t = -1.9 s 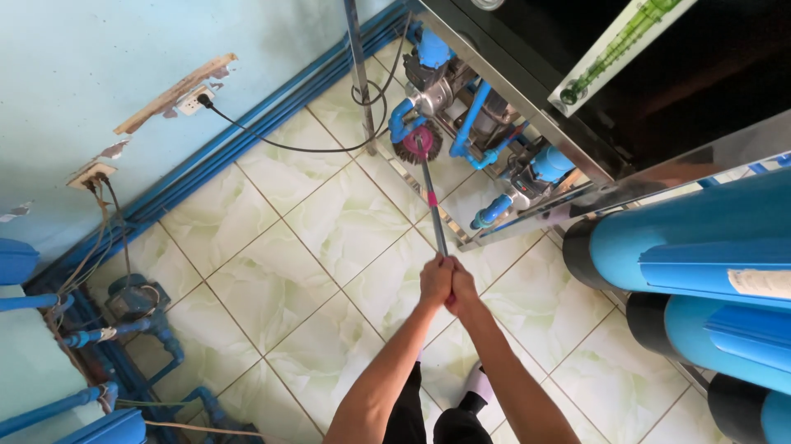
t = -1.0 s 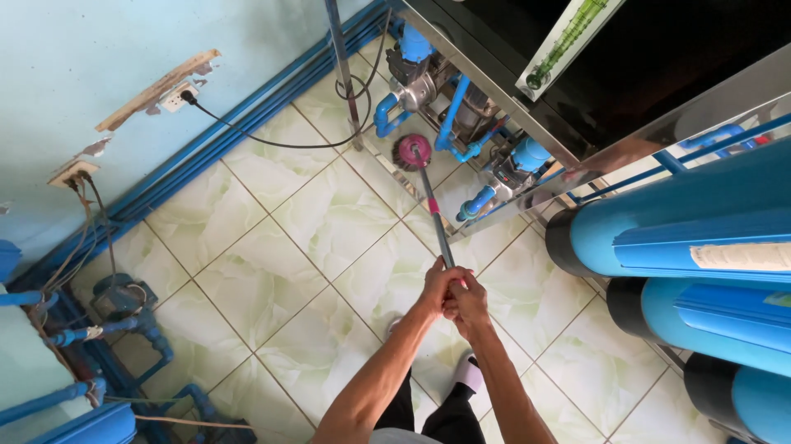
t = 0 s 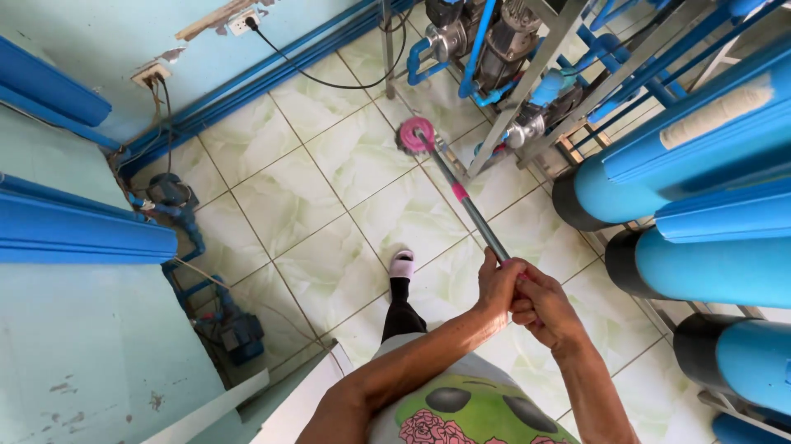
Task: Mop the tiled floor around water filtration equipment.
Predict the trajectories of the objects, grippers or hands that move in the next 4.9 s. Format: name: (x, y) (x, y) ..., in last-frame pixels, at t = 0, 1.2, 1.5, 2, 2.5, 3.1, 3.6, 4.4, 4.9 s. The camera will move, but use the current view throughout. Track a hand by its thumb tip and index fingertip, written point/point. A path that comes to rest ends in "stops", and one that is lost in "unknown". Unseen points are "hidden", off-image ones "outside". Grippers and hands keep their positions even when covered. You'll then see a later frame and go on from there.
pink spin mop with gray handle: (459, 191) (372, 175) (379, 191) (433, 226) (419, 207) (343, 145) (371, 183) (387, 204) (319, 177)
left hand: (520, 263)/(509, 248) (395, 228)/(390, 227) (406, 242)/(397, 233) (485, 252)/(494, 264) (467, 224)/(475, 225) (381, 174)/(383, 174) (418, 212)/(423, 220) (437, 208)/(444, 208) (365, 179)/(370, 177)
right hand: (517, 279)/(506, 264) (398, 227)/(393, 228) (403, 242)/(397, 239) (491, 265)/(485, 263) (471, 233)/(468, 228) (380, 178)/(377, 174) (417, 218)/(413, 212) (442, 213)/(440, 211) (366, 184)/(367, 182)

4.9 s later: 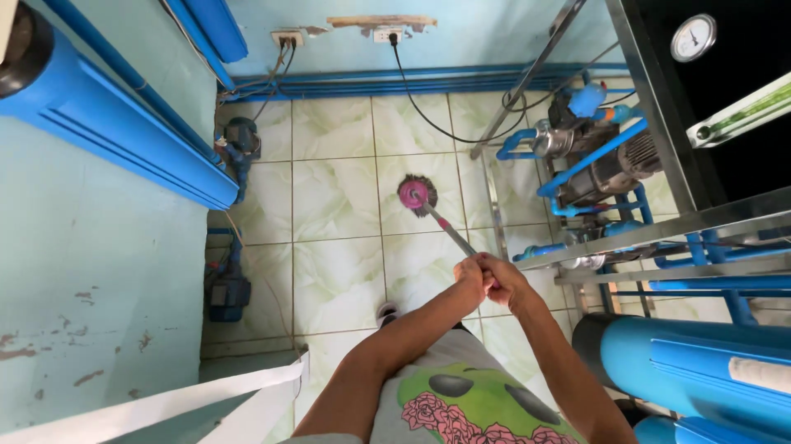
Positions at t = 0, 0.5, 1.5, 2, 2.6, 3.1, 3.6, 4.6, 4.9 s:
pink spin mop with gray handle: (442, 222) (401, 134) (382, 56) (373, 55) (377, 67) (373, 60) (428, 93) (410, 114) (462, 125)
left hand: (478, 254)/(484, 258) (425, 170)/(424, 175) (394, 93)/(396, 105) (418, 80)/(421, 89) (403, 85)/(405, 93) (399, 99)/(399, 105) (447, 146)/(435, 143) (439, 174)/(431, 173) (471, 177)/(467, 182)
right hand: (478, 263)/(480, 262) (421, 178)/(422, 182) (392, 101)/(392, 106) (415, 80)/(416, 77) (405, 104)/(403, 103) (398, 108)/(396, 109) (447, 155)/(444, 157) (437, 180)/(436, 172) (464, 185)/(464, 184)

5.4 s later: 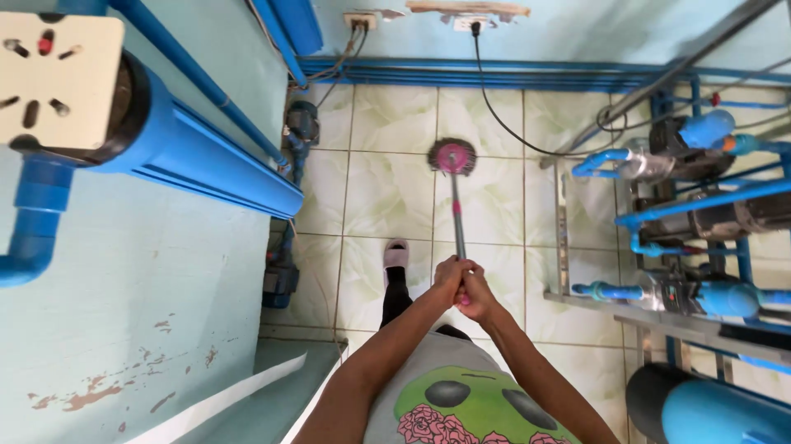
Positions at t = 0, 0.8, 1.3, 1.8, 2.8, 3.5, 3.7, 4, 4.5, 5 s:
pink spin mop with gray handle: (456, 208) (371, 147) (449, 190) (519, 149) (481, 108) (572, 31) (621, 5) outside outside (724, 2)
left hand: (466, 263)/(466, 267) (397, 201)/(393, 202) (479, 246)/(477, 255) (534, 215)/(525, 225) (434, 111)/(432, 115) (528, 21)/(525, 29) outside/(576, 7) outside outside outside
right hand: (460, 270)/(463, 263) (389, 206)/(384, 199) (470, 255)/(472, 256) (520, 226)/(522, 224) (431, 135)/(426, 137) (520, 73)/(509, 71) (562, 53)/(552, 50) (633, 18)/(624, 17) (623, 35)/(609, 34) (668, 42)/(654, 39)

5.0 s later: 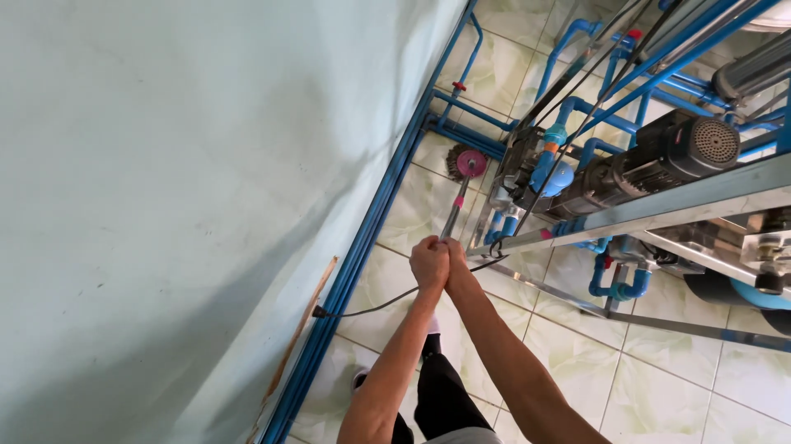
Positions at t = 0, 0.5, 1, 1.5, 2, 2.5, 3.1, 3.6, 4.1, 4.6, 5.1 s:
pink spin mop with gray handle: (459, 202) (469, 193) (443, 177) (452, 181) (450, 181) (455, 176) (434, 187) (408, 253) (445, 244) (426, 286) (425, 289)
left hand: (440, 240)/(438, 234) (446, 223)/(442, 215) (421, 230)/(416, 219) (439, 230)/(427, 219) (427, 228)/(419, 216) (438, 227)/(432, 216) (410, 240)/(406, 228) (365, 301)/(359, 282) (408, 280)/(403, 272) (391, 324)/(393, 304) (381, 341)/(384, 325)
right hand: (449, 236)/(437, 241) (451, 227)/(439, 230) (411, 225)/(407, 229) (429, 230)/(422, 234) (418, 224)/(414, 228) (435, 225)/(426, 229) (404, 234)/(401, 238) (366, 291)/(357, 296) (409, 276)/(398, 278) (391, 311)/(378, 311) (386, 322)/(373, 326)

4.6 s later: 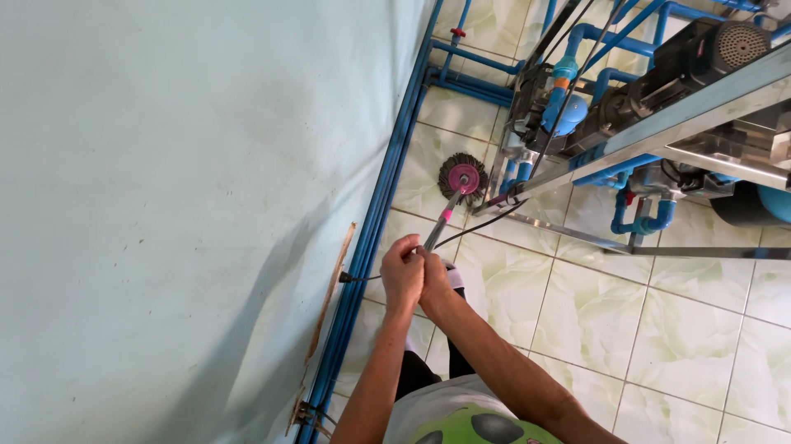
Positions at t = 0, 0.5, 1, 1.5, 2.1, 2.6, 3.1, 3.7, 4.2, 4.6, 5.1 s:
pink spin mop with gray handle: (446, 215) (447, 219) (467, 181) (470, 175) (478, 175) (472, 178) (475, 164) (476, 140) (464, 108) (441, 110) (467, 125)
left hand: (418, 254)/(416, 235) (411, 273)/(412, 258) (437, 230)/(433, 220) (438, 214)/(434, 202) (453, 214)/(453, 198) (429, 234)/(426, 213) (452, 205)/(455, 189) (457, 181)/(453, 168) (434, 153)/(428, 136) (435, 165)/(435, 151) (434, 172)/(438, 159)
right hand: (419, 248)/(406, 250) (416, 261)/(405, 266) (444, 226)/(430, 235) (443, 217)/(426, 222) (452, 212)/(441, 217) (446, 216)/(432, 228) (450, 199)/(442, 209) (458, 167)/(452, 173) (429, 151)/(425, 156) (432, 160)/(429, 165) (439, 168)/(440, 173)

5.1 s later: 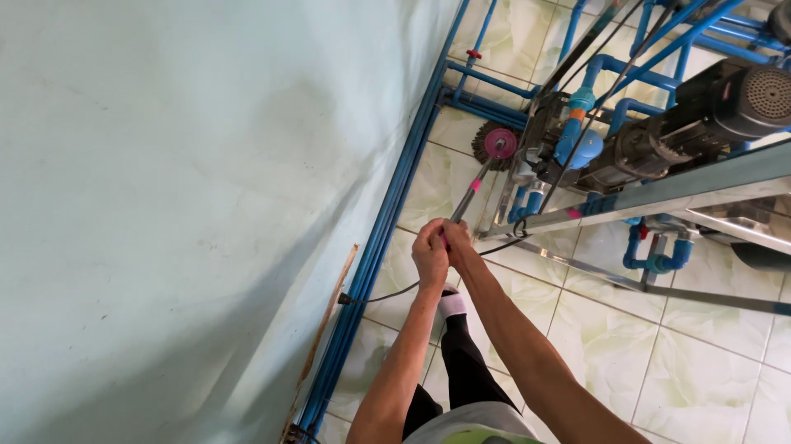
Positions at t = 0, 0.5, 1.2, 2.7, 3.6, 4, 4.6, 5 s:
pink spin mop with gray handle: (475, 185) (427, 196) (445, 285) (483, 263) (480, 267) (475, 265) (483, 260) (480, 282)
left hand: (435, 234)/(441, 221) (397, 259)/(405, 247) (394, 330)/(398, 309) (444, 310)/(453, 300) (464, 296)/(470, 285) (436, 290)/(437, 276) (474, 332)/(469, 315) (461, 352)/(463, 329)
right hand: (440, 222)/(441, 226) (407, 233)/(408, 233) (413, 287)/(414, 294) (457, 274)/(449, 279) (456, 279)/(453, 283) (441, 280)/(436, 280) (462, 282)/(456, 288) (458, 301)/(453, 306)

